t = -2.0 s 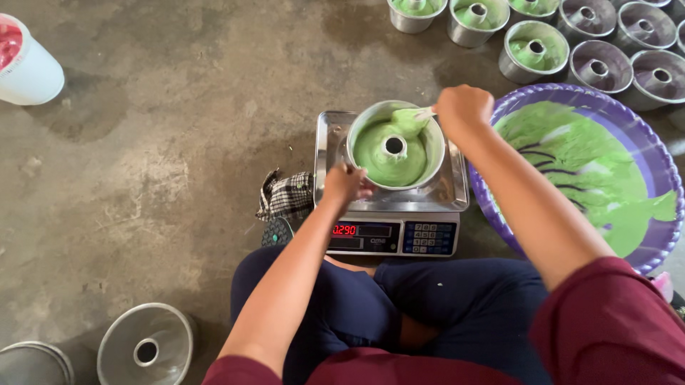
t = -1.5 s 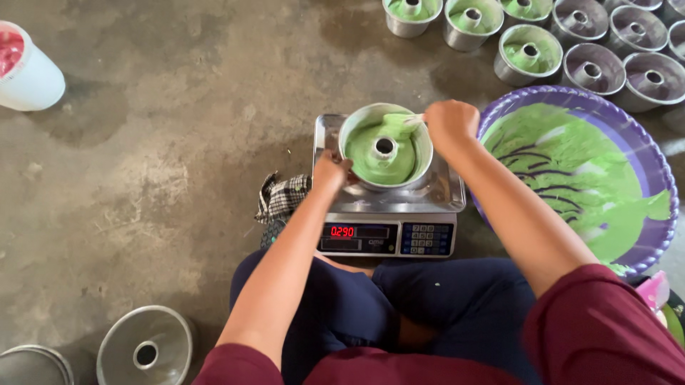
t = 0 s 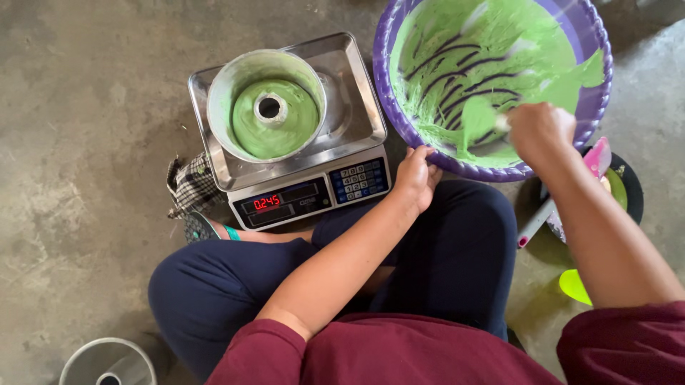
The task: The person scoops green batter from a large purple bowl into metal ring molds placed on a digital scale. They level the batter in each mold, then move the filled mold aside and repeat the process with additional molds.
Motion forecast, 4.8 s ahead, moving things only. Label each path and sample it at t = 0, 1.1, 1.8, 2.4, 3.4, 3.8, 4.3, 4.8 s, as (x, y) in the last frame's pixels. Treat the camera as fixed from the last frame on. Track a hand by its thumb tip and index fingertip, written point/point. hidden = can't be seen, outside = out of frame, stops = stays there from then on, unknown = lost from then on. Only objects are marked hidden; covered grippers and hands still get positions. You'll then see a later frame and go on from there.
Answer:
metal ring mold with green batter: (268, 107) (250, 99) outside hidden hidden hidden hidden hidden
white plastic spoon: (488, 121) (284, 50) (269, 59) (283, 62) (346, 126) (428, 115) (462, 108) (470, 92)
pink spatula with gray handle: (573, 184) (573, 184) (573, 184) (573, 184) (573, 184) (573, 184) (598, 184) (553, 159)
left hand: (432, 150)/(420, 143) (225, 153)/(221, 150) (178, 82)/(158, 67) (264, 114)/(264, 105) (369, 175)/(375, 168) (421, 147)/(430, 154) (438, 133)/(456, 149) (437, 120)/(449, 134)
right hand: (514, 134)/(517, 135) (312, 99)/(303, 105) (289, 100)/(280, 102) (301, 108)/(291, 114) (370, 193)/(380, 169) (558, 168)/(583, 155) (555, 207)/(574, 210) (582, 212)/(587, 173)

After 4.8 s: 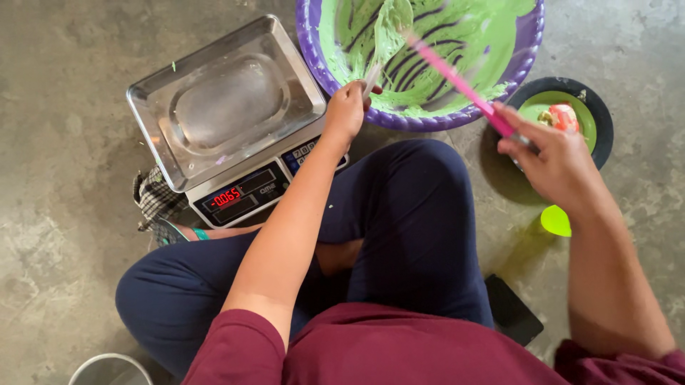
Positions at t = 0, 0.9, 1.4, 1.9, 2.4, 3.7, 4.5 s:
white plastic spoon: (385, 46) (383, 43) (384, 31) (379, 41) (363, 42) (379, 39) (383, 41)
pink spatula with gray handle: (471, 94) (453, 84) (439, 107) (442, 63) (447, 70) (453, 68) (439, 76)
left hand: (361, 82)/(379, 94) (367, 78)/(374, 85) (364, 77)/(365, 77) (359, 80)/(367, 91) (351, 69)/(370, 74) (347, 80)/(346, 68) (355, 79)/(352, 59)
right hand: (506, 141)/(501, 100) (477, 125)/(465, 105) (468, 135)/(459, 113) (468, 111)/(468, 82) (474, 103)/(472, 80) (475, 120)/(478, 92) (460, 124)/(462, 97)

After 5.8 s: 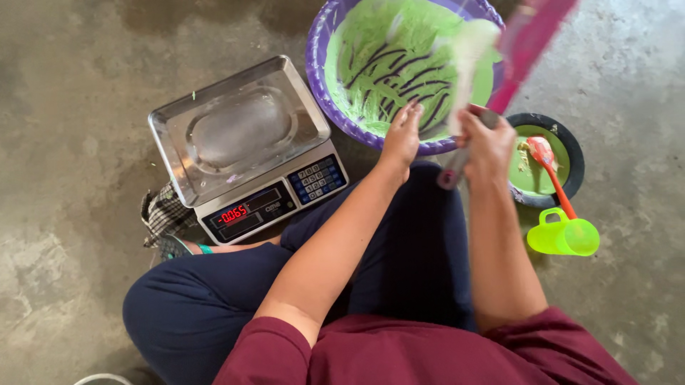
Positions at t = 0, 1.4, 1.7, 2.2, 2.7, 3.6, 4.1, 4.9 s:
white plastic spoon: (468, 64) (507, 187) stops
pink spatula with gray handle: (508, 86) (484, 96) (387, 73) (375, 68) (382, 71) (329, 74) (185, 135) (233, 109)
black and white checkered cloth: (166, 213) (166, 213) (166, 213) (189, 196) (142, 189) (170, 181) (159, 190) (172, 161)
left hand: (422, 109)/(422, 103) (438, 109)/(433, 91) (271, 120)/(266, 107) (175, 205)/(174, 201) (145, 199)/(139, 203) (181, 190)/(174, 181) (156, 188)/(153, 190) (189, 173)/(175, 159)
right hand: (462, 113)/(469, 109) (470, 93)/(462, 98) (372, 75)/(370, 80) (357, 76)/(357, 79) (364, 76)/(366, 80) (313, 101)/(314, 101) (193, 168)/(197, 168) (237, 149)/(238, 150)

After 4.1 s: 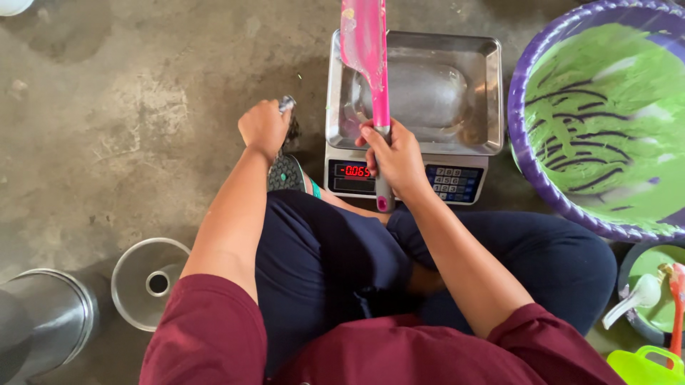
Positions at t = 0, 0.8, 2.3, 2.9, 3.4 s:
pink spatula with gray handle: (378, 91) (441, 89) (486, 90) (478, 103) (506, 91)
black and white checkered cloth: (287, 118) (331, 103) (373, 85) (344, 158) (383, 104)
left hand: (283, 114)/(278, 113) (336, 121)/(330, 101) (417, 109)/(421, 86) (393, 161)/(399, 151) (435, 109)/(442, 96)
right hand: (367, 128)/(365, 129) (419, 131)/(414, 131) (452, 128)/(450, 132) (444, 136)/(445, 138) (457, 126)/(457, 131)

